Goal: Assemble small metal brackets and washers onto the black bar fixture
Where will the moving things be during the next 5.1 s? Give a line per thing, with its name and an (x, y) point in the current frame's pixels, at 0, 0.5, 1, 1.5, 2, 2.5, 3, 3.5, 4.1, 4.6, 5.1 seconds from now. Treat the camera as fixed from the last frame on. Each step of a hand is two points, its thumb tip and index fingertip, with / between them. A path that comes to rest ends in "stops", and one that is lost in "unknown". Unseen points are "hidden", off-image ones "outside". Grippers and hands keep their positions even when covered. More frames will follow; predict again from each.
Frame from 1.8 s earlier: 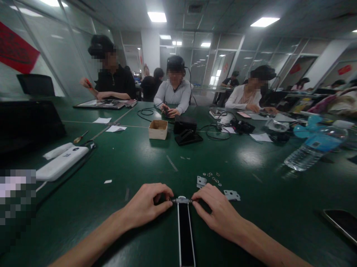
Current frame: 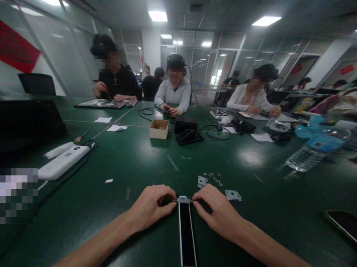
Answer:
small metal washer: (211, 174) (211, 174) (211, 174) (211, 174) (213, 175) (206, 178) (186, 216) hidden hidden hidden hidden
left hand: (173, 204)/(176, 202) (173, 204)/(177, 202) (173, 204)/(176, 202) (174, 203)/(178, 202) (175, 205)/(179, 197) (174, 206)/(177, 196) (185, 219)/(185, 221) (178, 211)/(180, 214) (171, 202)/(175, 201) (174, 202)/(177, 200) (175, 202)/(178, 198)
right hand: (197, 202)/(192, 203) (196, 202)/(192, 203) (197, 202)/(192, 203) (216, 174)/(212, 172) (214, 176)/(213, 177) (209, 180)/(205, 183) (192, 216)/(187, 220) (190, 209)/(193, 205) (199, 201)/(195, 203) (199, 202)/(195, 204) (202, 195)/(199, 196)

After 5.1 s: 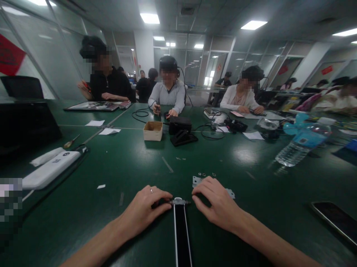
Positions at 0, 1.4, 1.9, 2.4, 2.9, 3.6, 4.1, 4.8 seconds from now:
right hand: (196, 195)/(193, 196) (196, 197)/(194, 200) (194, 201)/(190, 204) (193, 204)/(191, 205) (194, 204)/(187, 201) (190, 204)/(187, 203) (188, 205)/(185, 204) (188, 206)/(185, 204)

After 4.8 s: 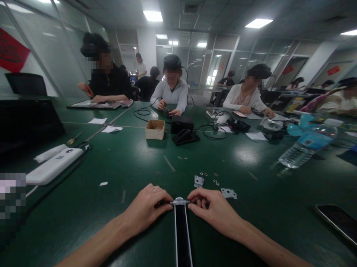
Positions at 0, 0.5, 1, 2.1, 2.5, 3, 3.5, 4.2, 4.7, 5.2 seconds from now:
small metal washer: (215, 181) (215, 181) (215, 181) (216, 183) (216, 182) (196, 191) (191, 202) (188, 202) hidden hidden
right hand: (189, 206)/(187, 204) (190, 206)/(187, 204) (214, 175)/(210, 174) (216, 186)/(217, 188) (218, 184)/(216, 186) (201, 193)/(195, 194) (196, 204)/(189, 201) (191, 206)/(186, 202) (189, 205)/(184, 202) (188, 205)/(184, 204)

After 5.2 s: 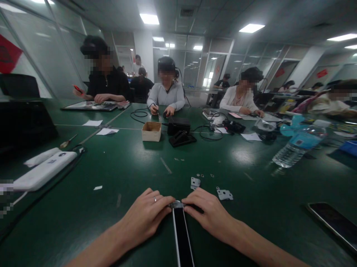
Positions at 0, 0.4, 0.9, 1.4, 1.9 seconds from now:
small gray metal bracket: (195, 183) (195, 183) (195, 184) (194, 184) (182, 193)
right hand: (184, 207)/(181, 207) (191, 198)/(187, 191) (201, 184)/(197, 184) (200, 186)/(196, 185) (193, 200)/(184, 194)

